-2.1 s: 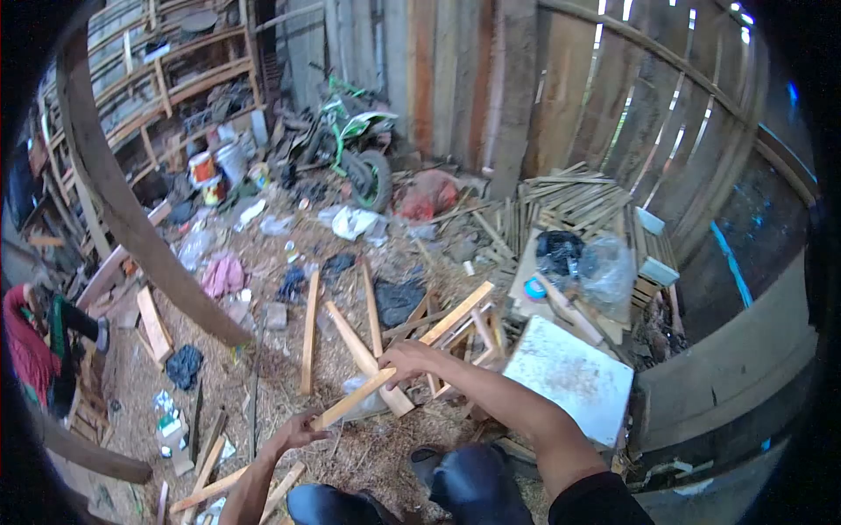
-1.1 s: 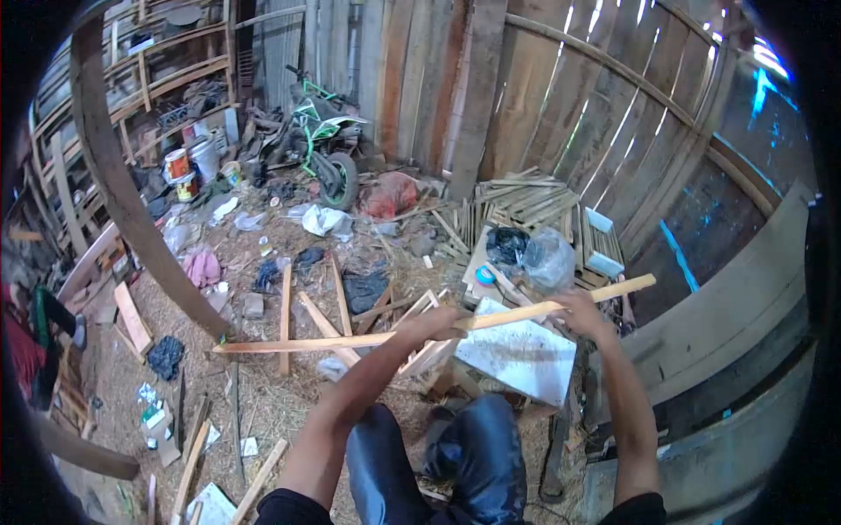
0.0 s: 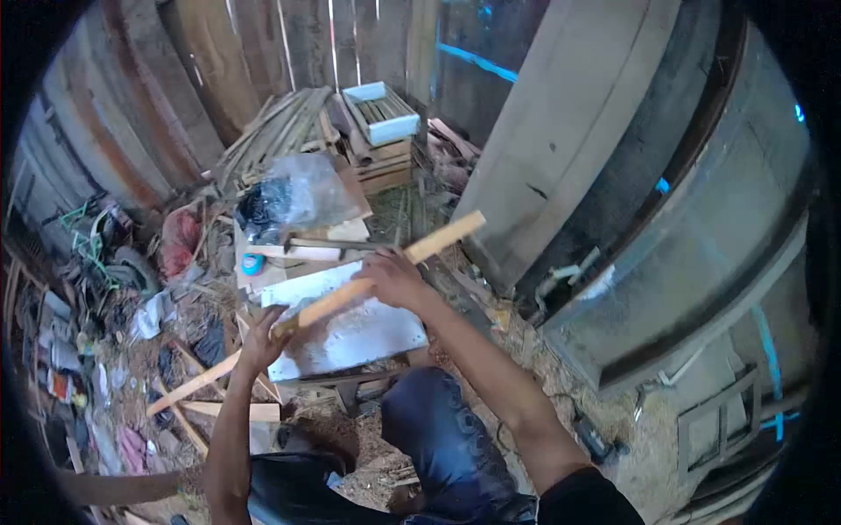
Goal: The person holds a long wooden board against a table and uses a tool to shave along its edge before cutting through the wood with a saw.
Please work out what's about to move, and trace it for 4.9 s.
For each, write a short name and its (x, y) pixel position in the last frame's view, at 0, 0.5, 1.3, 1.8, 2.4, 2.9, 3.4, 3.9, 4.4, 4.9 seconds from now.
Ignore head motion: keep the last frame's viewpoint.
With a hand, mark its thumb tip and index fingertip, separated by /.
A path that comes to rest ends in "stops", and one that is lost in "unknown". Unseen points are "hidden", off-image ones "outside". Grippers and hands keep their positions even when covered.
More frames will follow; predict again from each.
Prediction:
long wooden board: (313, 312) (301, 324) (301, 322) (291, 324) stops
left hand: (296, 333)/(293, 311) (370, 309)/(370, 292) (386, 298)/(381, 285) stops
right hand: (369, 290)/(360, 278) (442, 263)/(439, 258) (427, 280)/(430, 263) (424, 280)/(427, 262) (431, 283)/(428, 260) (440, 284)/(428, 257) stops

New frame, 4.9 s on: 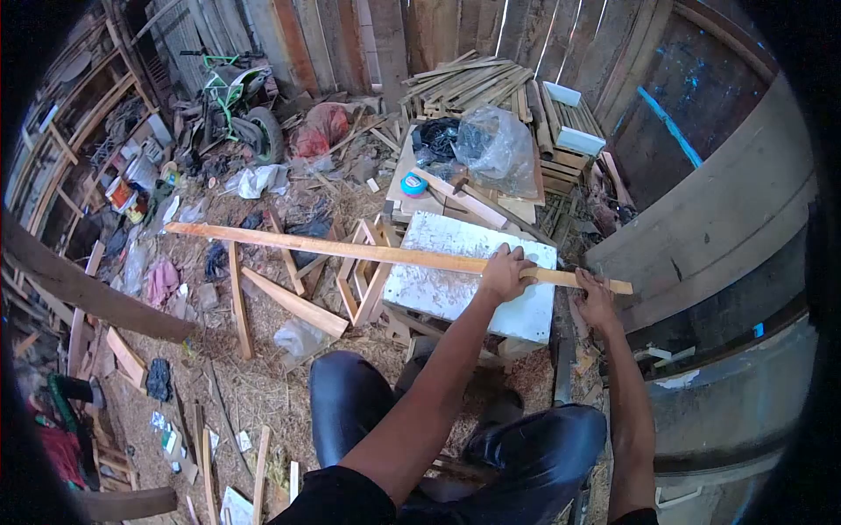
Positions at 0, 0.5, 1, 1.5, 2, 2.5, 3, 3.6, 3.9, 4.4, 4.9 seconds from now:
long wooden board: (403, 256) (403, 252) (430, 260) (441, 260) (452, 252) (441, 241) (442, 237) (460, 224) stops
hand saw: (565, 357) (565, 357) (565, 357) (565, 357) (565, 357) (565, 357) (565, 357) (565, 357) (565, 357) (577, 370) (668, 359)
left hand: (535, 282)/(533, 266) (535, 282)/(533, 268) (556, 301)/(556, 285) (566, 300)/(568, 283) (576, 287)/(574, 269) (539, 266)/(537, 248) (545, 260)/(549, 246) (592, 359)/(599, 350) (563, 381)/(564, 371) (562, 387)/(558, 389) (652, 340)/(654, 327)
right hand: (578, 300)/(578, 269) (582, 298)/(578, 271) (603, 311)/(602, 294) (609, 314)/(616, 294) (632, 295)/(636, 276) (606, 275)/(606, 257) (602, 269)/(604, 245) (632, 363)/(643, 347) (585, 395)/(599, 385) (573, 417)/(589, 408) (650, 399)/(649, 411)

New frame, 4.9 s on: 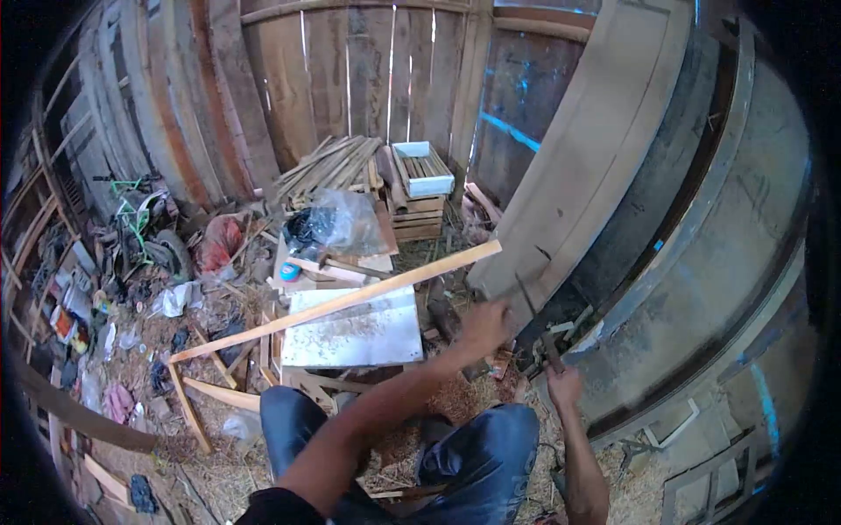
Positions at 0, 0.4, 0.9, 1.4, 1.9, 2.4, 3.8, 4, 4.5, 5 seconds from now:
long wooden board: (339, 302) (337, 306) (326, 326) (341, 335) (333, 341) (344, 348) stops
hand saw: (539, 325) (541, 251) (432, 328) (454, 342) (441, 347) (434, 344) (451, 344) (448, 344) (438, 347) (435, 338)
left hand: (506, 316)/(504, 306) (376, 300)/(372, 284) (398, 336)/(399, 323) (425, 332)/(431, 314) (420, 340)/(420, 325) (427, 338)/(428, 321) (440, 327)/(427, 325) (436, 337)/(431, 319) (432, 338)/(431, 322) (430, 340)/(429, 326)
right hand: (545, 365)/(555, 375) (553, 296)/(551, 320) (442, 363)/(446, 376) (454, 371)/(454, 394) (445, 378)/(448, 398) (438, 374)/(440, 398) (453, 381)/(453, 404) (454, 382)/(453, 401) (455, 398)/(456, 425) (448, 375)/(449, 399)

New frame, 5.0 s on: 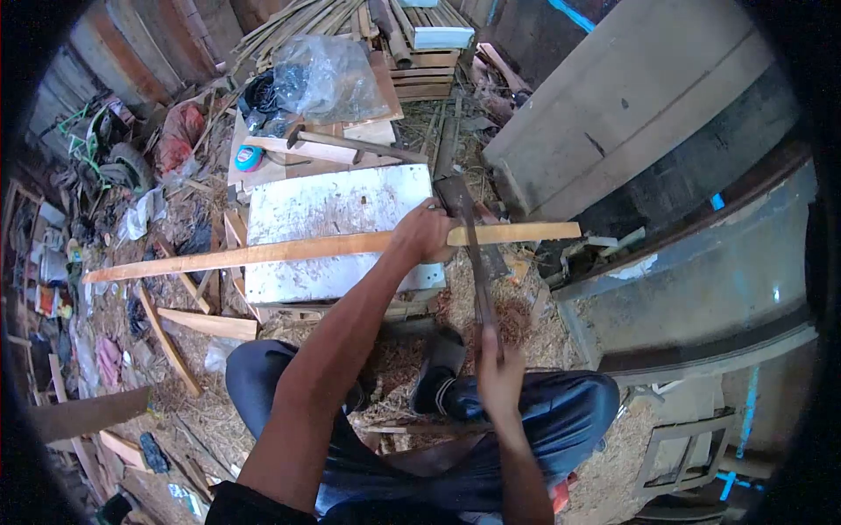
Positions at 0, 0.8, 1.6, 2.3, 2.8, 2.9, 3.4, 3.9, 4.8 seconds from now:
hand saw: (478, 280) (483, 308) (477, 255) (496, 294) (481, 257) (485, 276) (477, 246) (494, 319) (478, 273)
right hand: (488, 328)/(482, 354) (488, 378)/(482, 388) (488, 309)/(485, 343) (526, 356)/(510, 379) (501, 306)/(492, 317) (508, 335)/(497, 345) (488, 294)/(479, 307) (513, 381)/(500, 405) (481, 321)/(473, 335)

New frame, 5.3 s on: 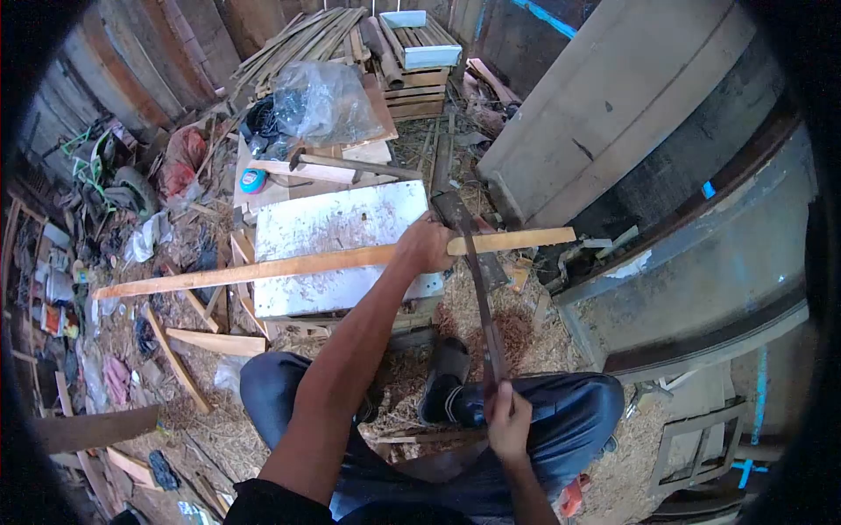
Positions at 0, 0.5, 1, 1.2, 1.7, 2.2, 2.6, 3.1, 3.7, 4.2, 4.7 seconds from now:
long wooden board: (335, 260) (333, 260) (331, 260) (330, 261) (322, 261) (314, 261) (312, 263) (335, 259) (333, 260) stops
hand saw: (486, 322) (491, 329) (487, 309) (488, 317) (485, 307) (469, 253) (479, 293) (490, 328) (488, 328) (485, 299) (477, 253)
right hand: (502, 384)/(489, 405) (512, 388)/(500, 413) (508, 369)/(494, 393) (504, 374)/(491, 388) (507, 373)/(498, 398) (489, 300)/(484, 322) (501, 356)/(489, 365) (509, 391)/(499, 414) (502, 389)/(494, 397) (505, 352)/(493, 379) (497, 287)/(485, 318)

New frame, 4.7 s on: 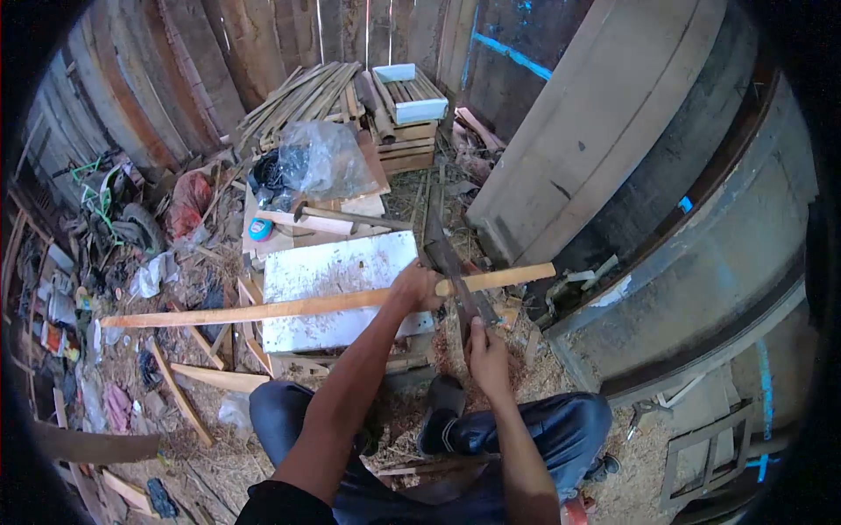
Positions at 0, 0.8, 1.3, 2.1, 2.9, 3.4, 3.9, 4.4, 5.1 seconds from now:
hand saw: (460, 291) (455, 280) (456, 298) (451, 272) (476, 356) (467, 303) (474, 356) (467, 317) (473, 336)
right hand: (479, 320)/(471, 349) (469, 316)/(464, 331) (468, 327)/(466, 349) (468, 296)/(464, 321) (495, 422)/(489, 436) (477, 336)/(468, 344) (487, 410)/(481, 422) (487, 358)/(478, 386) (496, 395)/(490, 414)

